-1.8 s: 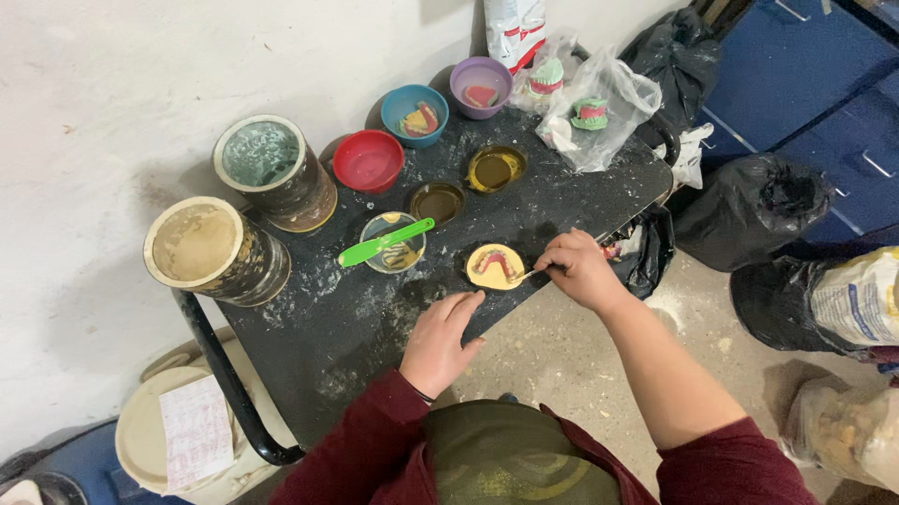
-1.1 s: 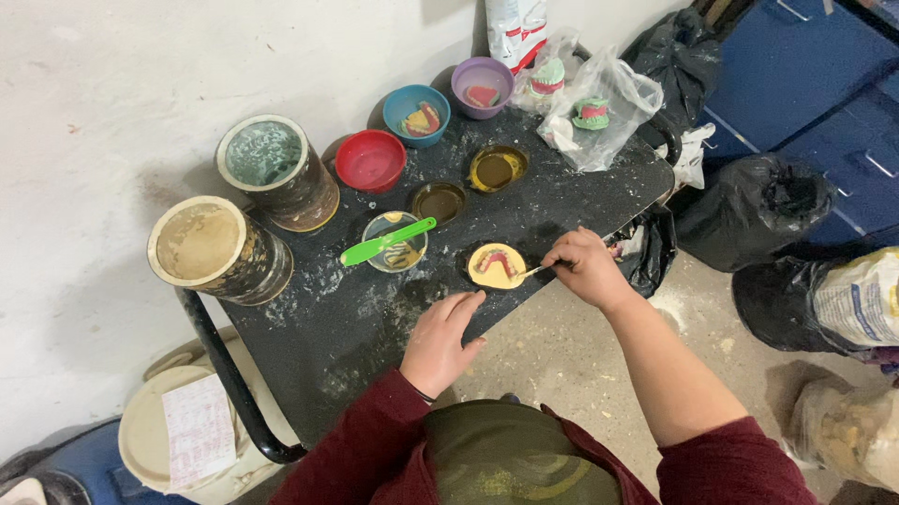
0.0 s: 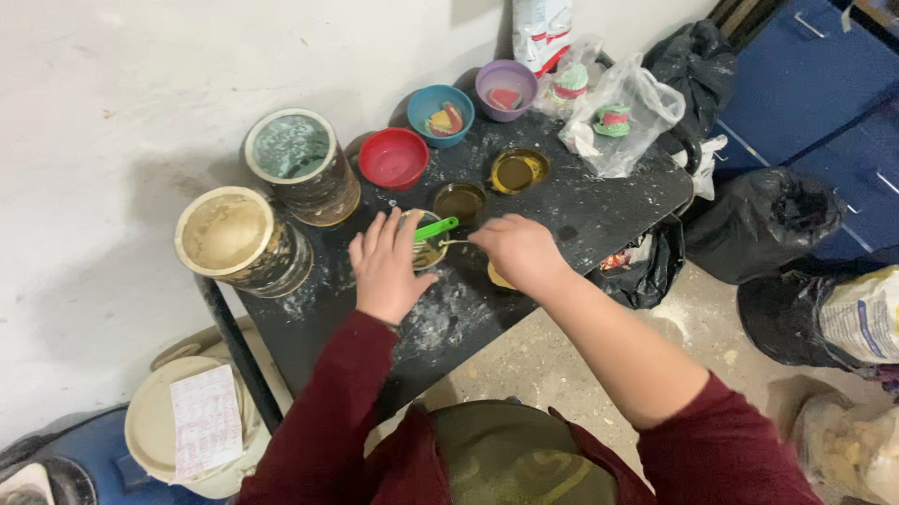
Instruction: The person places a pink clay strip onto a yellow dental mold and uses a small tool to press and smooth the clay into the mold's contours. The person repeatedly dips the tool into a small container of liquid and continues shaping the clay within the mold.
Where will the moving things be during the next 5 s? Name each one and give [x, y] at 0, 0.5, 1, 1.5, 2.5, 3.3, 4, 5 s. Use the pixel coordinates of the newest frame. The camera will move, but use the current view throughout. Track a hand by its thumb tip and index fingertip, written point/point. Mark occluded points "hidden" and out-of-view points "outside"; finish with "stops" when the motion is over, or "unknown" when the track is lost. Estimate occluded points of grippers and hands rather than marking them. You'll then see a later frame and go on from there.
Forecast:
small metal sculpting tool: [458, 243] [473, 245] [489, 248] [520, 290] [521, 277] [425, 255] hidden hidden
left hand: [433, 286]/[415, 219] [430, 279]/[412, 209] [433, 292]/[412, 224] [477, 362]/[484, 333] [472, 356]/[477, 333] [422, 279]/[407, 209] [423, 279]/[407, 212] [417, 284]/[403, 214]
right hand: [485, 252]/[474, 247] [457, 254]/[462, 265] [518, 262]/[512, 262] [526, 308]/[524, 299] [540, 294]/[532, 287] [454, 259]/[457, 266] [464, 268]/[460, 263] [457, 263]/[457, 259]

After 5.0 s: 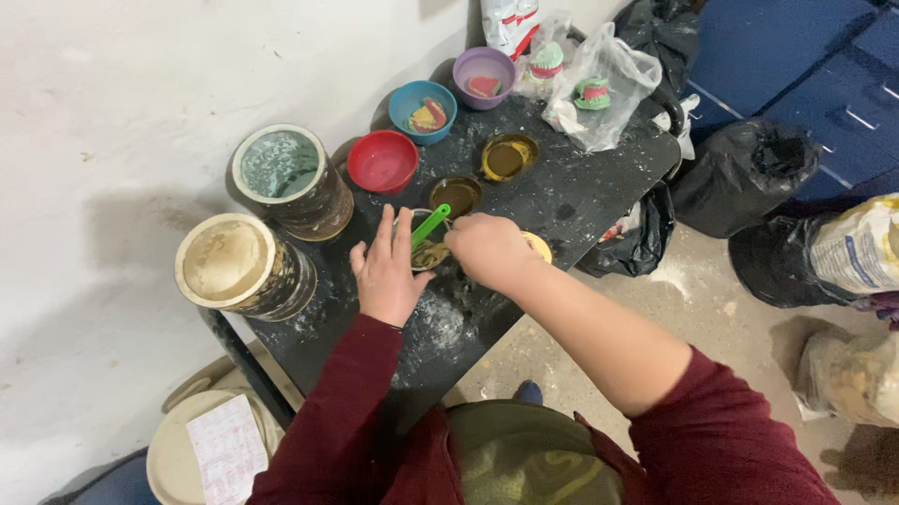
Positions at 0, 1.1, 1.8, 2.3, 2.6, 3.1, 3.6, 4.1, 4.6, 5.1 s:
left hand: [427, 285]/[405, 217] [485, 341]/[481, 294] [491, 359]/[497, 341] [493, 362]/[497, 344] [492, 359]/[496, 343] [494, 360]/[497, 346] [496, 360]/[501, 346] [497, 356]/[501, 344] [494, 350]/[499, 333] [490, 335]/[495, 319]
right hand: [466, 257]/[465, 254] [546, 298]/[537, 287] [543, 285]/[531, 273] [544, 290]/[527, 272] [558, 284]/[537, 269] [546, 290]/[530, 277] [558, 288]/[537, 278] [557, 289]/[537, 277] [558, 285]/[546, 277] [547, 294]/[537, 285]

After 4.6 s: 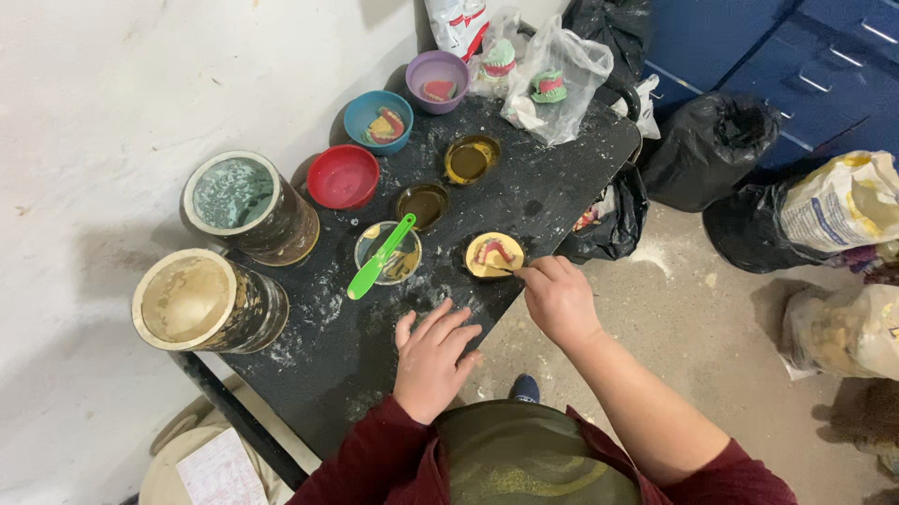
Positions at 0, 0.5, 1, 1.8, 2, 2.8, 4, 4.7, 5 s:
small metal sculpting tool: [508, 271] [501, 275] [504, 270] [509, 277] [510, 274] [437, 259] [419, 243] [423, 258] [501, 192]
left hand: [475, 357]/[479, 339] [470, 342]/[474, 325] [469, 345]/[472, 329] [474, 346]/[475, 330] [475, 345]/[477, 330] [436, 295]/[386, 225] [427, 277]/[381, 214] stops
right hand: [533, 283]/[520, 276] [524, 292]/[514, 285] [527, 290]/[517, 282] [530, 292]/[522, 284] [532, 292]/[524, 283] [468, 274]/[458, 267] [438, 258]/[440, 260] [442, 261]/[440, 262] [520, 219]/[517, 208]

